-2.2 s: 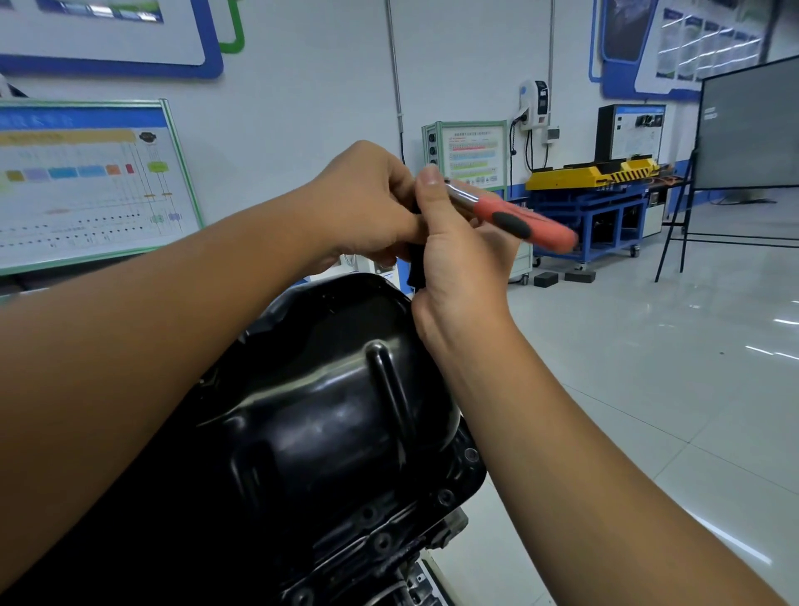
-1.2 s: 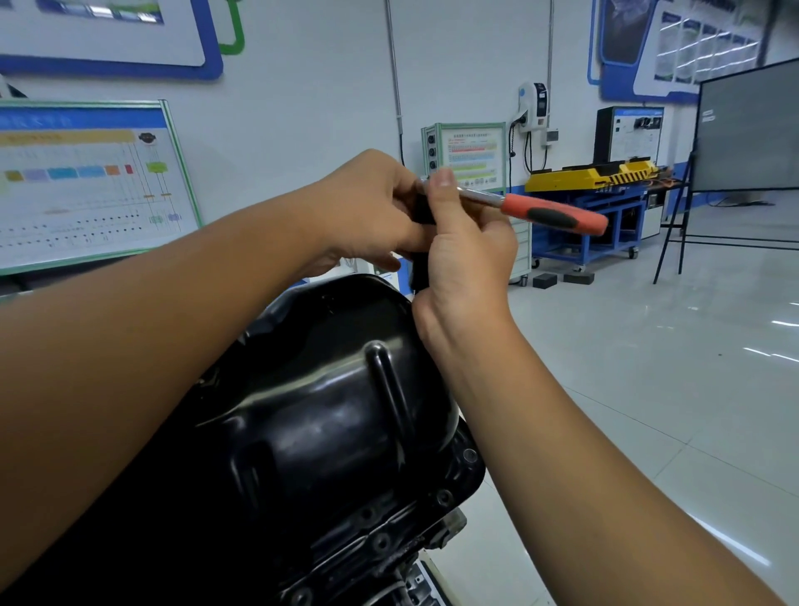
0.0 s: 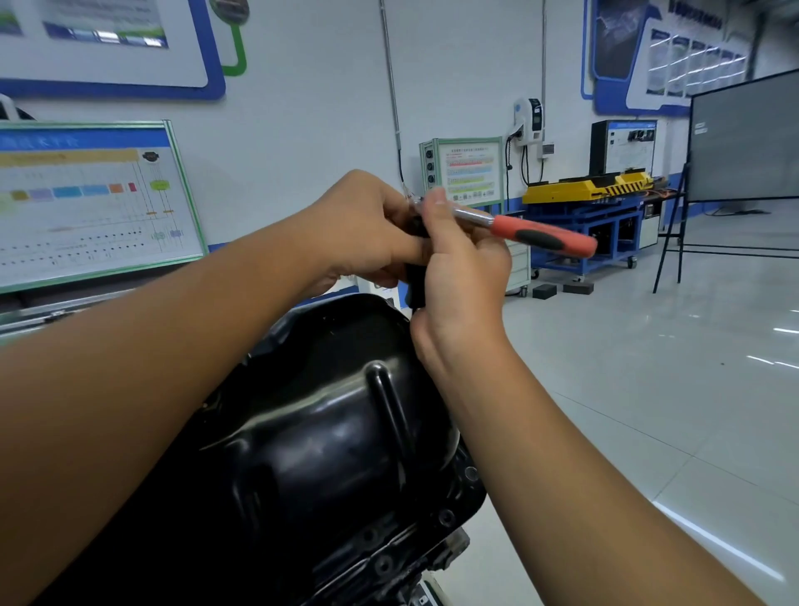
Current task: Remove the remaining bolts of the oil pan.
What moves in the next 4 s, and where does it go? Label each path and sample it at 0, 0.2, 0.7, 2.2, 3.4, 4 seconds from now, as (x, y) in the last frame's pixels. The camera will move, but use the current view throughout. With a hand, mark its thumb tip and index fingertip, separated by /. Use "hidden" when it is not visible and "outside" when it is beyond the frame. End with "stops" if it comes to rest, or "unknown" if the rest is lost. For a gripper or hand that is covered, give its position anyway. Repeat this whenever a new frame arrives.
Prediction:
red-handled ratchet wrench: (503, 226) (516, 227) (478, 232) (507, 220) (503, 223) (513, 219)
left hand: (431, 261)/(425, 254) (442, 258)/(444, 249) (425, 260)/(433, 250) (444, 266)/(442, 251) (446, 266)/(440, 248) (448, 263)/(455, 249)
right hand: (424, 201)/(422, 211) (438, 203)/(425, 211) (412, 208)/(417, 218) (432, 211)/(436, 211) (442, 204)/(429, 207) (451, 207)/(440, 211)

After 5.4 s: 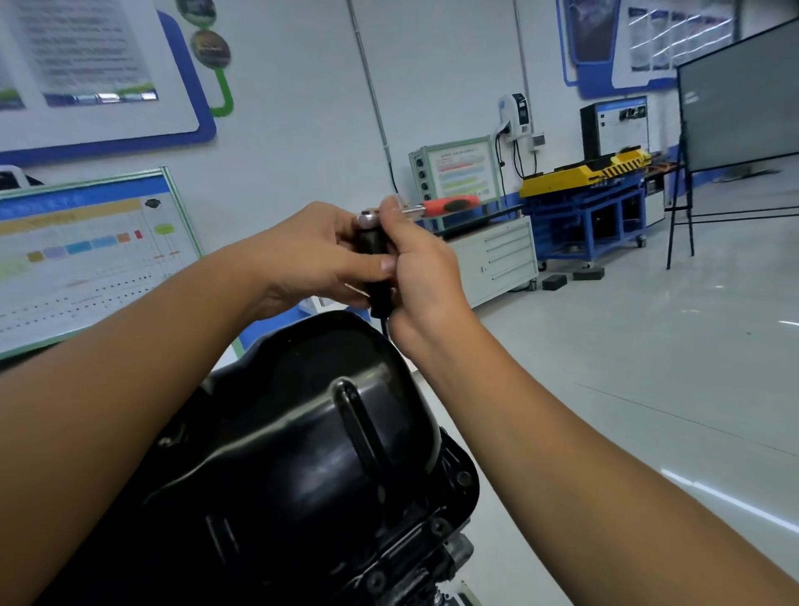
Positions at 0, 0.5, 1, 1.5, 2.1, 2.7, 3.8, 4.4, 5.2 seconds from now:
red-handled ratchet wrench: (427, 209) (432, 222) (444, 213) (444, 212) (446, 213) (407, 226) (425, 220) (437, 224) (424, 212)
left hand: (394, 274)/(393, 262) (383, 283)/(393, 265) (391, 276)/(384, 269) (391, 266)/(384, 260) (380, 270)/(390, 259) stops
right hand: (375, 213)/(356, 232) (362, 223)/(371, 225) (374, 216)/(371, 226) (371, 211)/(371, 223) (375, 204)/(365, 223) (350, 223)/(368, 227) (361, 216)/(372, 225) (360, 220)/(371, 226) (346, 211)/(354, 227)

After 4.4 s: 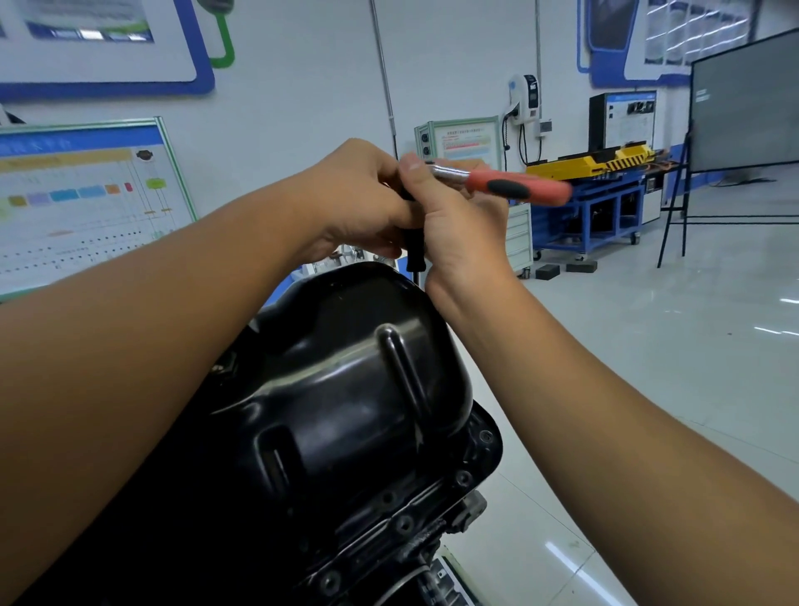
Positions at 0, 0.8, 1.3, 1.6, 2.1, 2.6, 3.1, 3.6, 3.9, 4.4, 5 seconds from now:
red-handled ratchet wrench: (481, 181) (470, 167) (497, 173) (482, 171) (488, 171) (497, 170) (489, 175) (484, 170) (497, 172) (499, 177) (491, 170)
left hand: (417, 224)/(428, 214) (413, 225)/(413, 219) (430, 224)/(426, 219) (422, 222)/(413, 218) (437, 208)/(434, 212) (426, 221)/(415, 217) (427, 219)/(435, 207) (434, 222)/(433, 215) (434, 218)/(438, 215) (427, 214)/(419, 216) (425, 205)/(431, 205)
right hand: (401, 170)/(410, 179) (388, 159)/(394, 178) (428, 149)/(408, 177) (409, 153)/(404, 179) (427, 150)/(403, 179) (415, 155)/(407, 180) (414, 153)/(410, 179) (432, 148)/(408, 181) (426, 150)/(408, 178) (418, 157)/(420, 176) (407, 154)/(401, 173)

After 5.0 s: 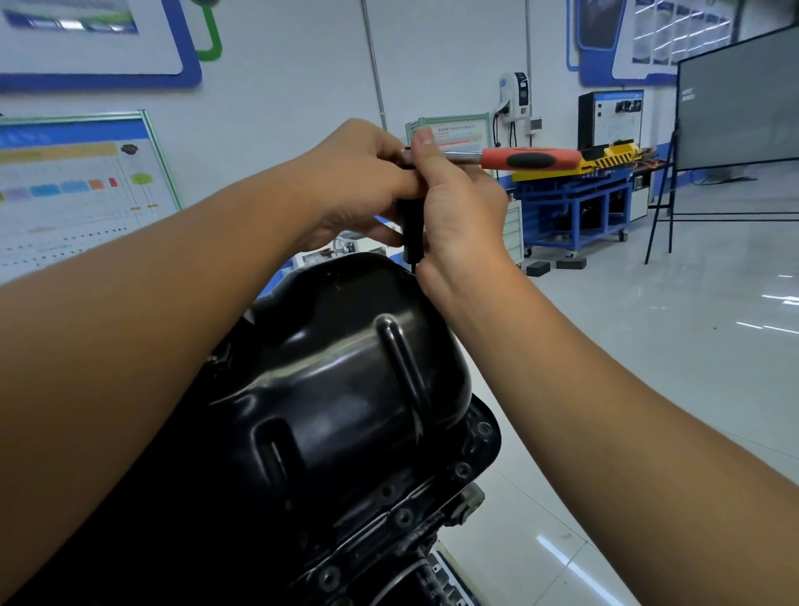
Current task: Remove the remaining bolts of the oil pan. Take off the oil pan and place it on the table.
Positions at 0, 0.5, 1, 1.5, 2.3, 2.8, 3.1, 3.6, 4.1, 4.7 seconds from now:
red-handled ratchet wrench: (489, 159) (467, 155) (458, 151) (459, 117) (500, 75) outside (236, 102) (20, 402) (79, 366) outside
black-handled extension driver: (413, 242) (406, 238) (401, 234) (402, 213) (424, 161) (371, 122) (182, 244) outside outside outside
chrome deep socket: hidden hidden hidden (428, 302) (429, 244) (444, 239) (239, 382) outside outside outside
black oil pan: (295, 425) (295, 425) (295, 425) (295, 425) (295, 425) (295, 425) (295, 425) (317, 482) (317, 438) (107, 266)
left hand: (423, 195)/(428, 195) (429, 181)/(405, 189) (424, 171)/(392, 182) (414, 149)/(390, 162) (439, 100)/(419, 97) (344, 24)/(333, 48) (167, 140)/(171, 155) (12, 440)/outside (34, 355)/(71, 419) outside
right hand: (404, 142)/(399, 161) (439, 355)/(422, 354) (421, 351)/(417, 357) (485, 318)/(475, 323) (488, 323)/(488, 313) (459, 303)/(484, 325) (435, 282)/(474, 313) (435, 297)/(451, 343) (439, 255)/(403, 307) (192, 90)/(202, 154)

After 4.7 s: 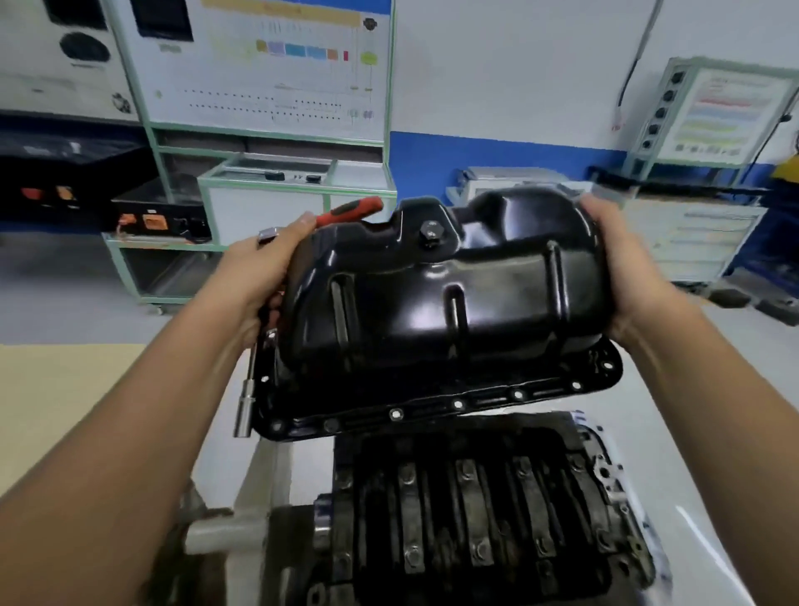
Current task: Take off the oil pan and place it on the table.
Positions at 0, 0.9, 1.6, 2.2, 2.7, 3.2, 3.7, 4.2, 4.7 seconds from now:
red-handled ratchet wrench: (321, 221) outside outside outside outside outside outside outside outside
black-handled extension driver: (256, 344) outside outside outside outside outside outside outside outside
chrome deep socket: (245, 415) outside outside outside outside hidden hidden hidden hidden
black oil pan: (439, 312) outside outside outside stops
left hand: (315, 206)/(319, 244) outside outside outside outside outside outside outside outside
right hand: (574, 191)/(535, 224) outside outside outside outside outside outside outside outside

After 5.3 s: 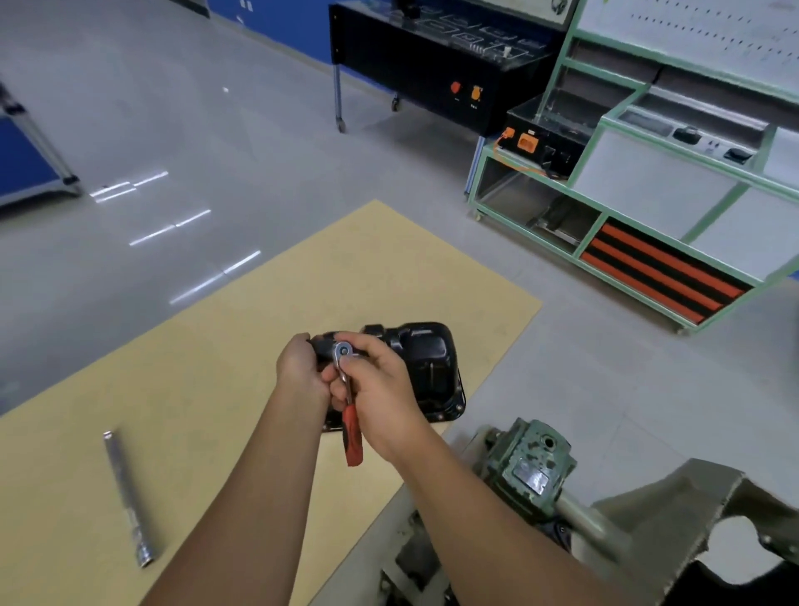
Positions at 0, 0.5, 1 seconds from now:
red-handled ratchet wrench: (350, 410) (352, 423) (340, 483)
black-handled extension driver: (322, 346) (266, 412) (235, 526)
left hand: (315, 341)/(324, 355) (258, 391)/(263, 399) (228, 491)/(229, 509)
right hand: (339, 363)/(329, 344) (342, 377)/(336, 363) (329, 463)/(329, 438)

